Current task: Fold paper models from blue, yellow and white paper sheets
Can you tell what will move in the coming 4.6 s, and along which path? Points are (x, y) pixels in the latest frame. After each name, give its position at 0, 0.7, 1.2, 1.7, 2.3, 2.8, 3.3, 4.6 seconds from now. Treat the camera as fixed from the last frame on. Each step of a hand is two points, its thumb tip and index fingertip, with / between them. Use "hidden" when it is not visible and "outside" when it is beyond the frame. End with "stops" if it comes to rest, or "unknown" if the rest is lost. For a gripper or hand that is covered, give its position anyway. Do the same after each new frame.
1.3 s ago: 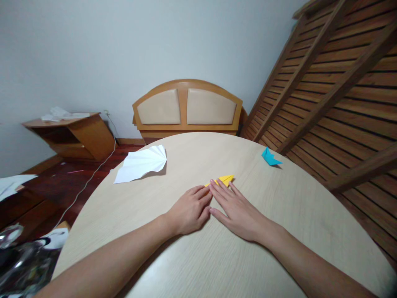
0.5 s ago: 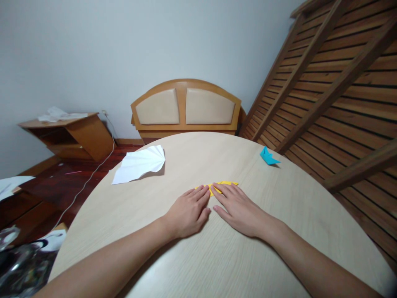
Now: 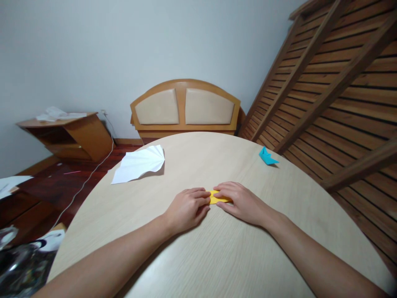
yellow folded paper model: (213, 197) (211, 198) (212, 204) (212, 203) (209, 183) (206, 188) (203, 184) (211, 196)
left hand: (209, 207)/(215, 204) (209, 204)/(214, 201) (207, 201)/(209, 200) (207, 200)/(207, 201) (198, 186)/(198, 187) (204, 192)/(204, 191) (206, 192)/(203, 190) (212, 192)/(206, 192)
right hand: (217, 203)/(213, 198) (217, 200)/(211, 202) (214, 199)/(213, 201) (215, 199)/(210, 199) (228, 181)/(229, 171) (210, 202)/(212, 198) (215, 196)/(211, 193) (209, 195)/(211, 192)

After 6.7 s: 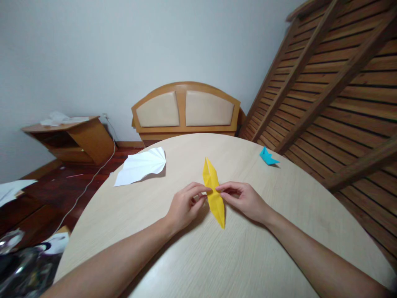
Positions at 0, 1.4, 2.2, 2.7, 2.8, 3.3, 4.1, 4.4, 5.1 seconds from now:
left hand: (203, 197)/(213, 192) (208, 199)/(212, 197) (209, 192)/(205, 190) (210, 192)/(203, 186) (210, 192)/(201, 182) (210, 191)/(207, 189) (201, 195)/(206, 193) (201, 194)/(205, 195) (204, 192)/(204, 193)

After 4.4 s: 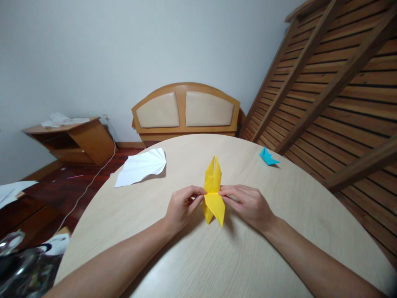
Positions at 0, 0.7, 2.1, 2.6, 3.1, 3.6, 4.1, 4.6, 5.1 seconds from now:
yellow folded paper model: (213, 193) (211, 194) (210, 196) (211, 196) (210, 197) (210, 189) (211, 189) (215, 204) (216, 210)
left hand: (202, 195)/(205, 195) (204, 192)/(205, 193) (210, 193)/(209, 189) (209, 192)/(211, 191) (207, 190)/(197, 180) (207, 196)/(209, 186) (206, 194)/(210, 191) (210, 198)/(214, 197) (209, 201)/(213, 196)
right hand: (222, 196)/(218, 196) (217, 193)/(215, 193) (212, 194)/(212, 190) (212, 195)/(213, 193) (213, 194)/(218, 192) (215, 194)/(212, 187) (216, 192)/(214, 190) (213, 197)/(211, 194) (216, 194)/(213, 196)

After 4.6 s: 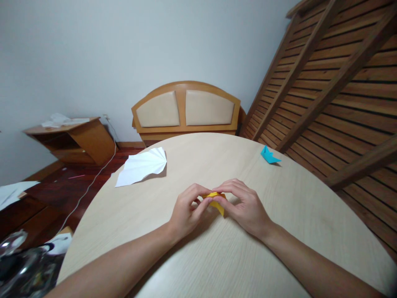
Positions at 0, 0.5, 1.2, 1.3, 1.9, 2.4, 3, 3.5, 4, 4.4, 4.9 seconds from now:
yellow folded paper model: (216, 204) (217, 209) (217, 204) (217, 203) (214, 205) (216, 203) (217, 197) (213, 186) (216, 188) (213, 185) (208, 198)
left hand: (211, 198)/(215, 197) (211, 200)/(214, 195) (211, 199)/(214, 198) (210, 198)/(213, 199) (208, 193)/(208, 191) (212, 196)/(211, 198) (210, 194)/(210, 196) (208, 190)/(207, 185) (209, 193)/(210, 186) (205, 188)/(206, 183) (203, 186)/(199, 186)
right hand: (214, 196)/(212, 193) (217, 194)/(214, 195) (215, 194)/(216, 199) (216, 195)/(215, 199) (213, 197)/(210, 195) (215, 196)/(211, 198) (217, 191)/(217, 179) (213, 194)/(214, 195) (212, 198)/(213, 189) (216, 194)/(214, 188) (217, 201)/(210, 201)

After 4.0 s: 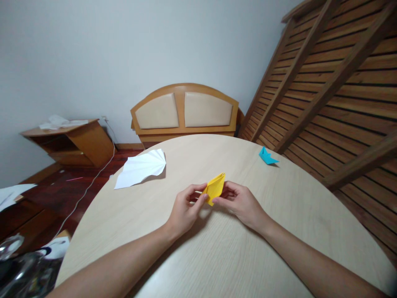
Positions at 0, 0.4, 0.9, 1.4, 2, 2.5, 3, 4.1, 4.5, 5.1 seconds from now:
yellow folded paper model: (215, 189) (212, 186) (207, 200) (212, 199) (210, 183) (208, 181) (212, 185) (211, 187) (212, 188) (210, 193)
left hand: (208, 194)/(209, 187) (204, 189)/(205, 184) (202, 187)/(198, 187) (206, 194)/(207, 189) (207, 196)/(212, 192) (208, 194)/(205, 188) (210, 197)/(205, 190) (205, 191)/(207, 186) (209, 192)/(207, 190) (209, 190)/(205, 192)
right hand: (211, 200)/(212, 190) (215, 195)/(213, 189) (216, 202)/(209, 203) (220, 198)/(217, 200) (218, 195)/(216, 197) (213, 191)/(218, 189) (213, 193)/(213, 182) (212, 192)/(205, 187) (214, 190)/(208, 186) (212, 193)/(206, 189)

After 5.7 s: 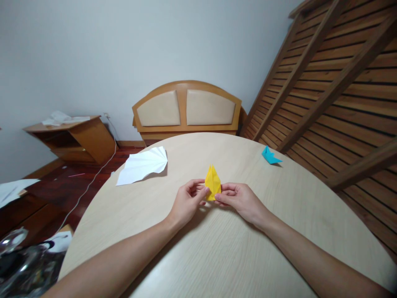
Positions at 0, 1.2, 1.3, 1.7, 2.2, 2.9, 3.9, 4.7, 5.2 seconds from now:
yellow folded paper model: (213, 184) (214, 179) (213, 180) (211, 187) (212, 187) (218, 198) (214, 184) (213, 187) (214, 182)
left hand: (212, 188)/(209, 184) (217, 194)/(212, 200) (217, 194)/(210, 201) (211, 187)/(210, 195) (216, 194)/(211, 195) (223, 204)/(212, 206) (212, 192)/(206, 186) (211, 191)/(207, 191) (215, 195)/(206, 179)
right hand: (212, 196)/(211, 194) (215, 193)/(215, 190) (214, 194)/(214, 190) (212, 200)/(216, 199) (212, 197)/(221, 203) (216, 197)/(212, 194) (217, 191)/(221, 186) (216, 191)/(215, 188) (218, 187)/(223, 183)

